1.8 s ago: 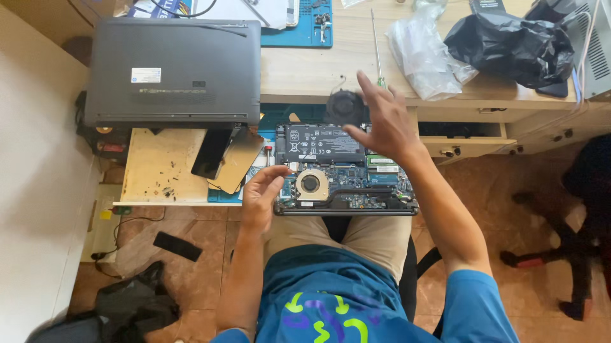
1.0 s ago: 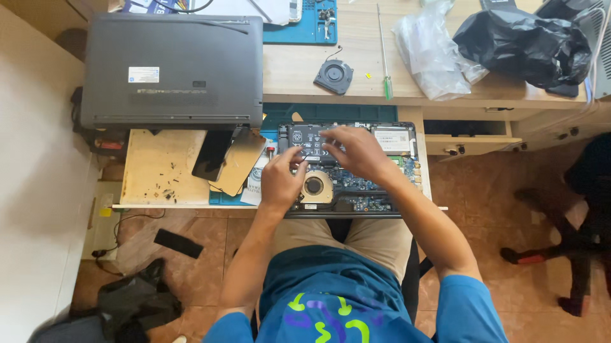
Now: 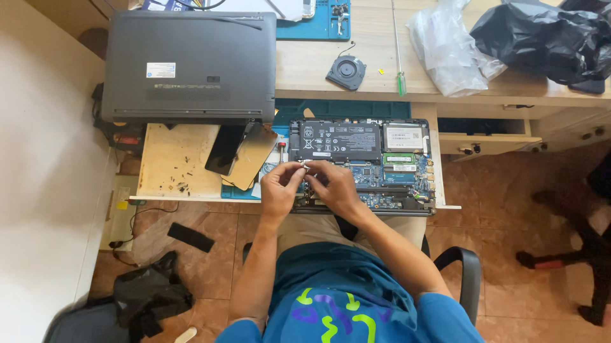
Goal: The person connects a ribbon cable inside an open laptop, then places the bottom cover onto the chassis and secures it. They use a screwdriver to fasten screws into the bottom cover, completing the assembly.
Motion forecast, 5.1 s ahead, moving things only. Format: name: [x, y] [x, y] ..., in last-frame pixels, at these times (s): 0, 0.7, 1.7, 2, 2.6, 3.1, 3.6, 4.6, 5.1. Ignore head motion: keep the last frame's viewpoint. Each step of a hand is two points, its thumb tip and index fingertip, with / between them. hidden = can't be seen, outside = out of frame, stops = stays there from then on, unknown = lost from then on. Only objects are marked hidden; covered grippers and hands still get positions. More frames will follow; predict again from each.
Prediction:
right hand: [307, 176]/[304, 164] [311, 171]/[305, 170] [311, 172]/[307, 171] [309, 175]/[307, 171] [308, 175]/[305, 176] [307, 175]/[304, 177] [306, 175]/[304, 178] [306, 177]/[304, 178] [314, 173]/[312, 169]

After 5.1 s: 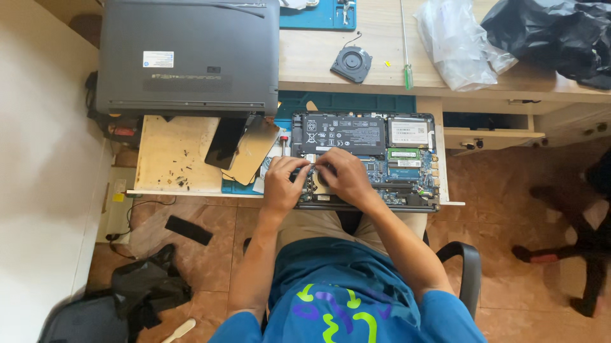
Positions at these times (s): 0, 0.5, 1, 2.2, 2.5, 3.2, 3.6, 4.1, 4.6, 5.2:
thin cable with white connector: [312, 164] [316, 160] [319, 159] [325, 157] [325, 157] [325, 156] [326, 158] [329, 157] [327, 156] [324, 156]
left hand: [309, 165]/[311, 163] [307, 158]/[310, 148] [311, 157]/[316, 152] [325, 165]/[321, 156] [325, 163]/[323, 161] [323, 160]/[321, 158] [322, 158]/[322, 157] [325, 160]/[323, 160] [322, 156]/[322, 157] [310, 157]/[316, 153]
right hand: [318, 168]/[316, 164] [323, 162]/[322, 158] [327, 162]/[327, 159] [332, 158]/[333, 157] [333, 155]/[331, 155] [332, 158]/[331, 160] stops

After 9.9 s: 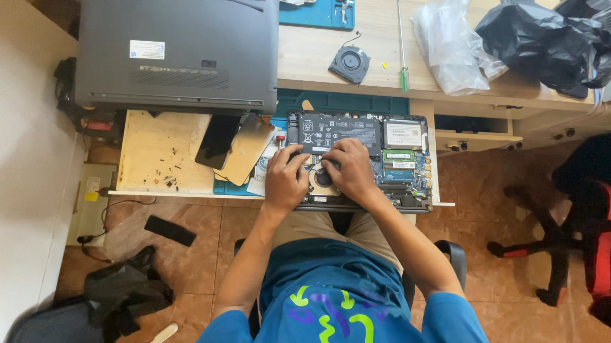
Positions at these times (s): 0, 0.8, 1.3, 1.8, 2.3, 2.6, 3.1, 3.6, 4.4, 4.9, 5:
left hand: [299, 166]/[309, 156] [318, 156]/[316, 156] [320, 156]/[318, 156] [313, 158]/[315, 155] stops

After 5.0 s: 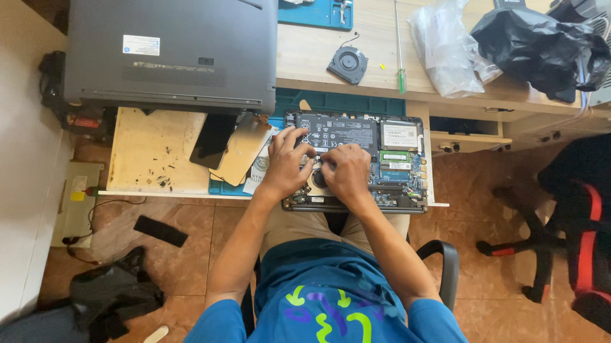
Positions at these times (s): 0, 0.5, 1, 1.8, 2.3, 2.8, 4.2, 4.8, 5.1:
right hand: [326, 163]/[323, 160] [326, 163]/[322, 160] [325, 160]/[324, 157] [324, 160]/[324, 157] [325, 160]/[323, 144] [326, 159]/[331, 130] stops

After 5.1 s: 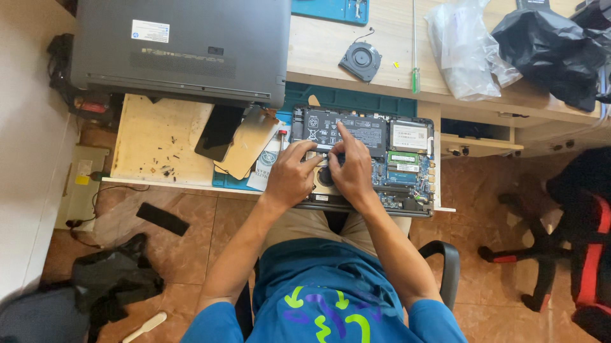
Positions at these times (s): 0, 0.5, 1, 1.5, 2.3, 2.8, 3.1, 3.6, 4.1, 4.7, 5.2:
left hand: [308, 164]/[323, 158] [308, 164]/[323, 158] [308, 164]/[323, 158] [308, 164]/[322, 158] [308, 164]/[322, 158] [309, 163]/[323, 158] [316, 159]/[323, 157] [318, 159]/[321, 156] [297, 161]/[313, 148] stops
right hand: [333, 156]/[338, 123] [333, 157]/[336, 126] [332, 157]/[336, 121] [332, 155]/[325, 123] [332, 156]/[327, 117] [332, 156]/[339, 113] [331, 156]/[341, 115] [331, 156]/[340, 115] [332, 157]/[334, 117] [330, 156]/[330, 119] [329, 156]/[327, 122]

